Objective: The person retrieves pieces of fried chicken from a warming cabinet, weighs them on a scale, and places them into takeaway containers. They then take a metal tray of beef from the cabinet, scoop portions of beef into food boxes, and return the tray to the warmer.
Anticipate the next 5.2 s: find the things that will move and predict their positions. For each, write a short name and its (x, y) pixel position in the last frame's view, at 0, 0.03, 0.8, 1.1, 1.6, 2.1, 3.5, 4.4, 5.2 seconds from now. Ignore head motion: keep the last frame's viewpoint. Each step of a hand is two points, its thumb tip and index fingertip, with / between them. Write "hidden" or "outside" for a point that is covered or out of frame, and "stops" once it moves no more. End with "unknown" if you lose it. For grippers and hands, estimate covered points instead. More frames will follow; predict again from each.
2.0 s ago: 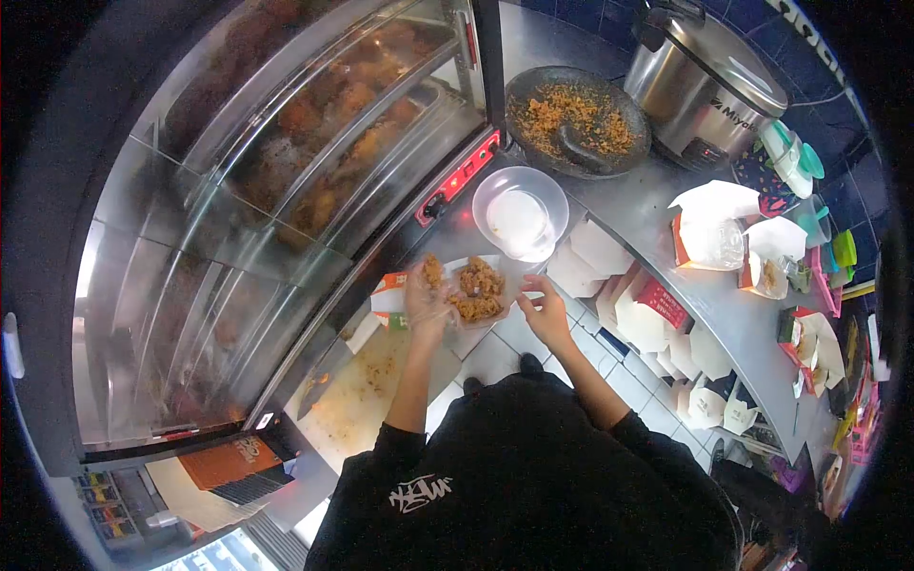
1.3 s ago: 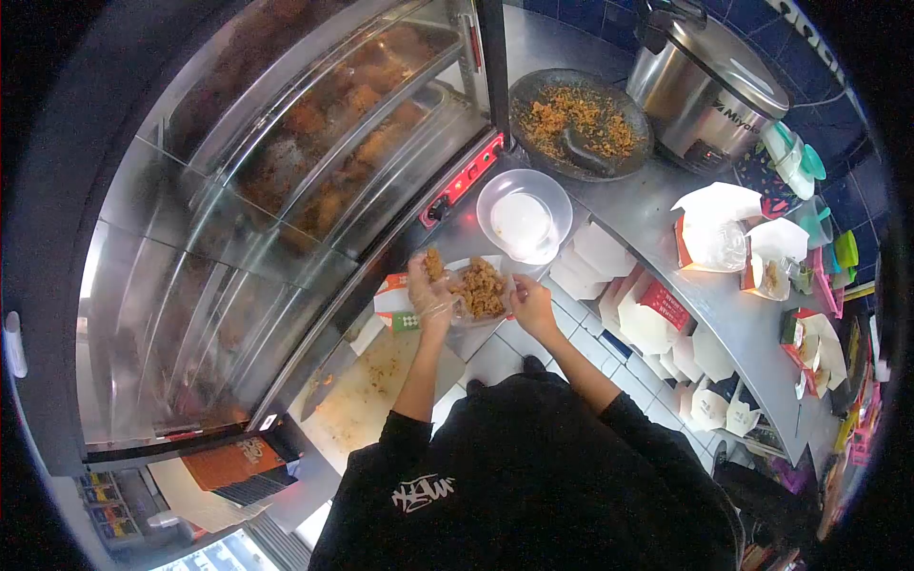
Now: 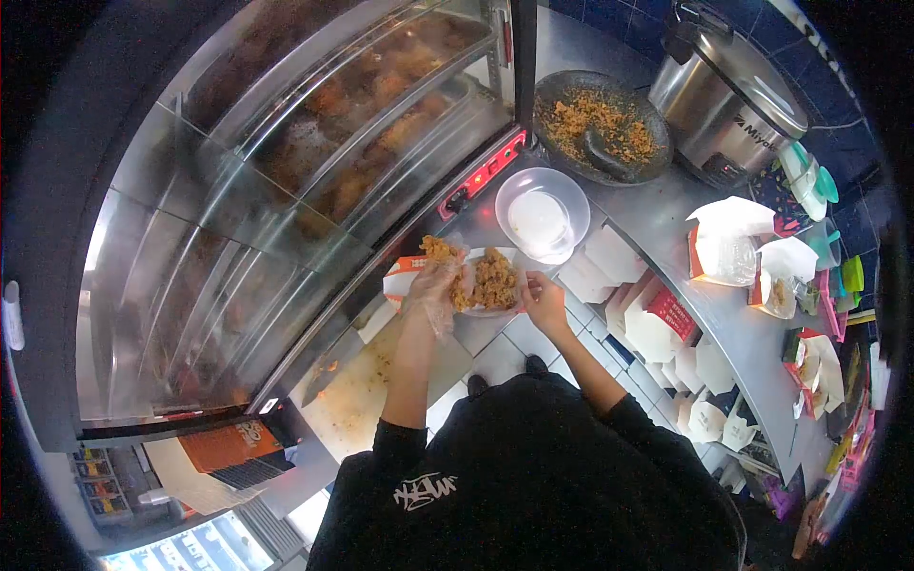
fried chicken pieces: (443, 260) (443, 259) (256, 375) (185, 492) (102, 425) hidden (111, 437) (94, 398) hidden
sliding glass cabinet door: (193, 307) (193, 307) (193, 307) (207, 312) (238, 239) (232, 248) stops
left hand: (458, 258)/(458, 245) (459, 258)/(458, 245) (269, 377)/(250, 360) (176, 480)/(167, 480) (103, 435)/(87, 424) (96, 308)/(89, 297) (119, 452)/(110, 461) (117, 388)/(107, 392) (98, 342)/(84, 318)
right hand: (523, 281)/(522, 271) (523, 281)/(522, 271) (297, 330)/(278, 313) (181, 405)/(147, 416) (221, 315)/(182, 310) (263, 312)/(218, 298) (348, 348)/(321, 323) (519, 326)/(509, 292) (467, 349)/(451, 324)

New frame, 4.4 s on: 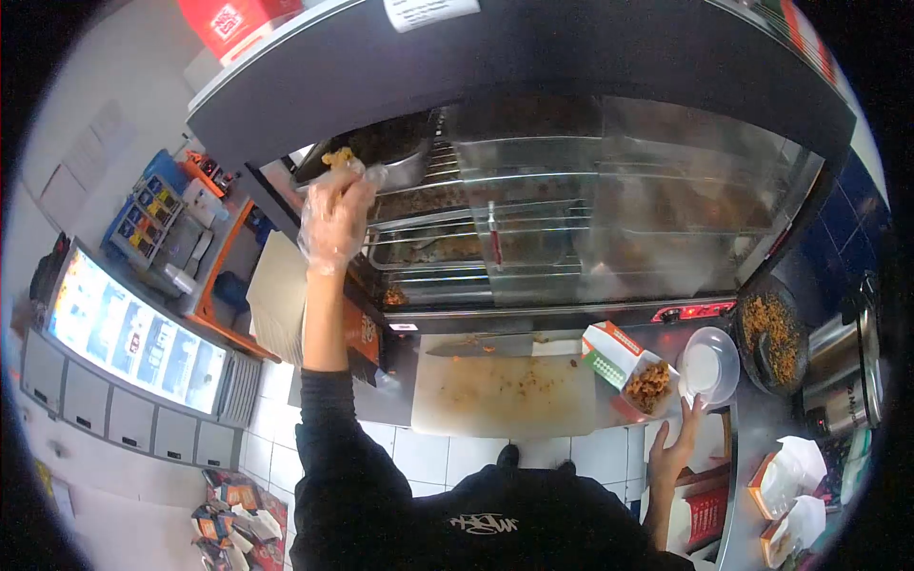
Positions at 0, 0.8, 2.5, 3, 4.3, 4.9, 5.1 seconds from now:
fried chicken piece: hidden hidden (564, 313) (652, 368) (667, 387) (664, 374) (671, 375)
left hand: (369, 183)/(369, 173) (351, 136)/(352, 107) (570, 328)/(559, 321) (653, 373)/(660, 360) (664, 409)/(676, 382) (654, 396)/(665, 383) (656, 389)/(667, 377)
right hand: (671, 423)/(686, 396) (620, 416)/(628, 391) (675, 424)/(682, 407) (686, 452)/(697, 439) (679, 444)/(688, 432) (665, 403)/(667, 401) (663, 403)/(667, 400)

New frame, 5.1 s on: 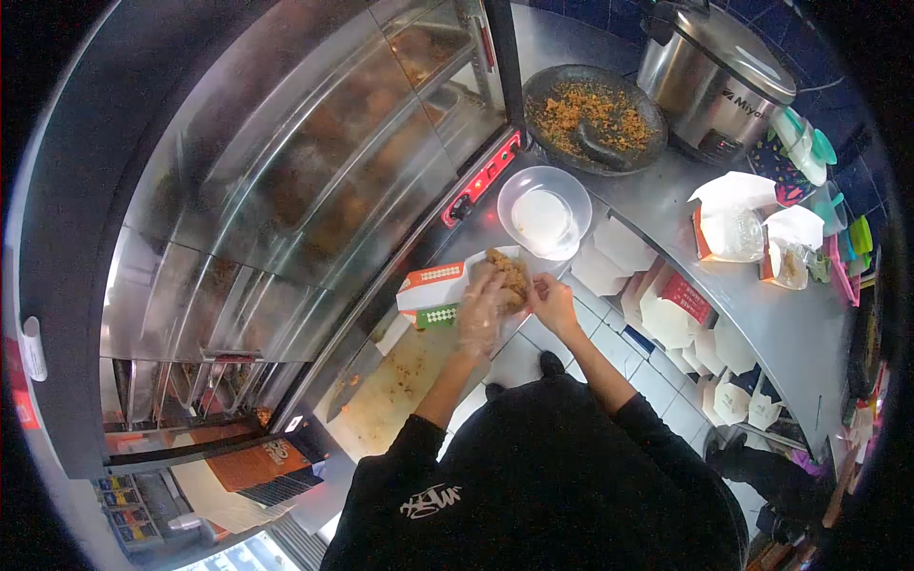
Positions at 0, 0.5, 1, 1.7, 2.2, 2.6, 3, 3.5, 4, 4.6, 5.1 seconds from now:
orange, white and green takeaway box: (464, 288) (470, 295) (589, 337) (802, 347) (810, 307) stops
large metal baking tray: hidden hidden hidden hidden hidden hidden (287, 377) (287, 377) (287, 377) (273, 354) (270, 369)
white-handled knife: (368, 361) (368, 361) (368, 361) (368, 361) (368, 361) (368, 361) (368, 361) (375, 362) (382, 387) stops
left hand: (499, 291)/(500, 272) (481, 308)/(475, 298) (580, 323)/(569, 289) (762, 230)/(749, 210) (771, 256)/(776, 267) (669, 361)/(670, 340) (443, 502)/(425, 463) (361, 440)/(375, 420) (305, 437)/(308, 423) (270, 407)/(260, 402) (283, 427)/(273, 428)
right hand: (529, 284)/(531, 277) (532, 305)/(531, 298) (655, 359)/(655, 353) (795, 376)/(792, 382) (781, 279)/(776, 273) (678, 325)/(681, 327) (426, 361)/(416, 355) (405, 333)/(389, 324) (292, 395)/(277, 391) (242, 399)/(234, 386) (232, 391)/(234, 375)

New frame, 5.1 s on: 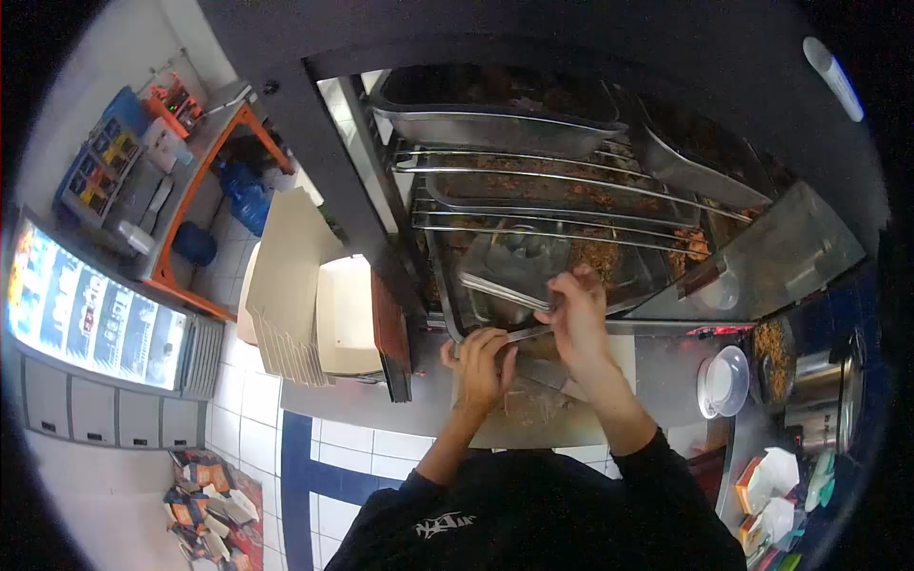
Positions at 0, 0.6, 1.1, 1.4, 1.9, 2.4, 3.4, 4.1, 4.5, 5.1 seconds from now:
small steel pan of beef: (511, 278) (574, 398) (681, 410) (673, 404) (677, 408) (749, 453) (736, 546) stops
steel pan lid: (514, 261) (576, 388) (693, 410) (680, 402) (746, 436) (749, 426) stops
black serving scoop: hidden hidden hidden hidden hidden (759, 447) (737, 540) (752, 550) stops
left hand: (506, 342)/(501, 334) (541, 426)/(547, 394) (669, 437)/(672, 419) (674, 426)/(671, 408) (681, 426)/(679, 410) (753, 453)/(757, 438) (757, 524)/(768, 513) (758, 508)/(776, 497) (776, 499)/(788, 486) (789, 490)/(796, 480)
right hand: (556, 273)/(572, 264) (635, 425)/(656, 379) (694, 441)/(704, 433) (691, 409)/(692, 401) (753, 437)/(753, 437) (763, 489)/(758, 490) (729, 547)/(732, 547) (742, 556)/(751, 550) (731, 566)/(740, 558) (739, 561)/(745, 557)

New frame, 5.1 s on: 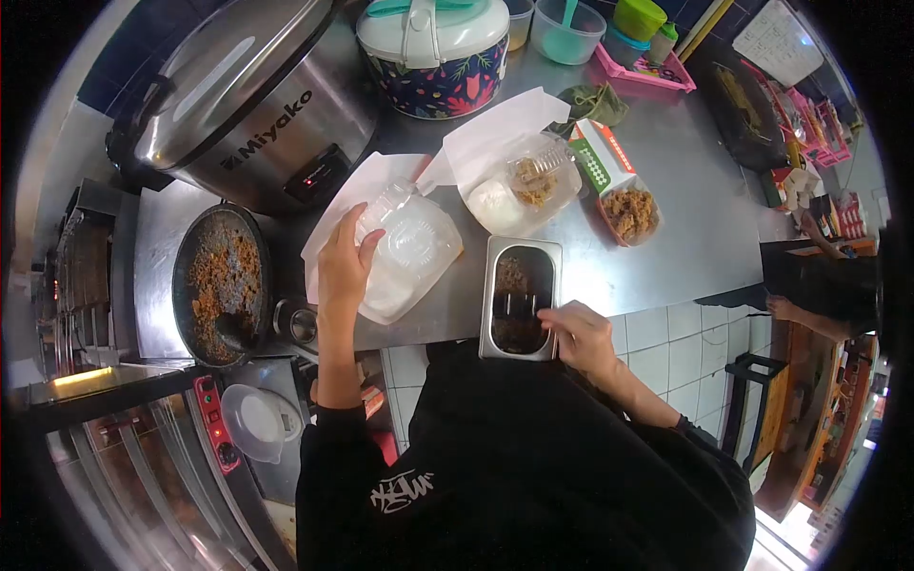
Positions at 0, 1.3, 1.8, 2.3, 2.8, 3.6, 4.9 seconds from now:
black serving scoop: (518, 307) (525, 325) (526, 330) (527, 324) (522, 332) (535, 294) (401, 229)
left hand: (382, 226)/(362, 201) (375, 226)/(359, 206) (374, 226)/(360, 208) (373, 227)/(359, 209) (371, 226)/(358, 207) (367, 224)/(355, 206) (361, 220)/(347, 205)
right hand: (549, 324)/(542, 315) (574, 293)/(562, 303) (562, 311)/(555, 319) (565, 283)/(558, 295) (554, 300)/(550, 310) (587, 262)/(577, 272) (430, 239)/(419, 233)

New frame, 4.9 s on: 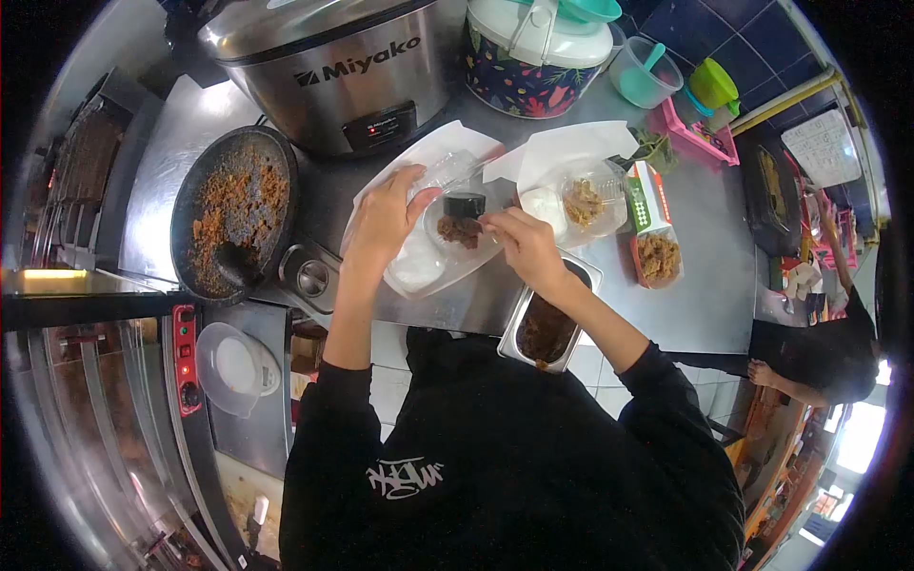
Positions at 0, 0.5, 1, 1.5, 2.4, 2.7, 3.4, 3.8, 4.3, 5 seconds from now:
small steel pan of beef: (548, 317) (548, 317) (548, 317) (548, 317) (548, 317) (548, 317) (548, 317) (442, 398) (256, 557) (240, 570)
steel pan lid: (311, 278) (311, 278) (311, 278) (311, 278) (311, 278) (311, 278) (311, 278) (311, 278) (339, 306) outside
black serving scoop: (466, 208) (465, 221) (572, 304) (556, 331) (474, 210) (482, 205) (550, 315) (550, 315) (550, 315) hidden
left hand: (435, 186)/(420, 166) (437, 186)/(422, 167) (434, 186)/(422, 169) (433, 186)/(422, 167) (436, 187)/(421, 167) (440, 192)/(423, 171) (497, 317)/(498, 311) (417, 449)/(418, 439) outside outside
right hand: (494, 227)/(485, 218) (492, 223)/(486, 219) (615, 300)/(607, 297) (589, 315)/(579, 318) (503, 238)/(495, 228) (520, 218)/(513, 210) (592, 330)/(597, 323) (490, 365)/(492, 373) (321, 306)/(322, 292) outside/(216, 568)

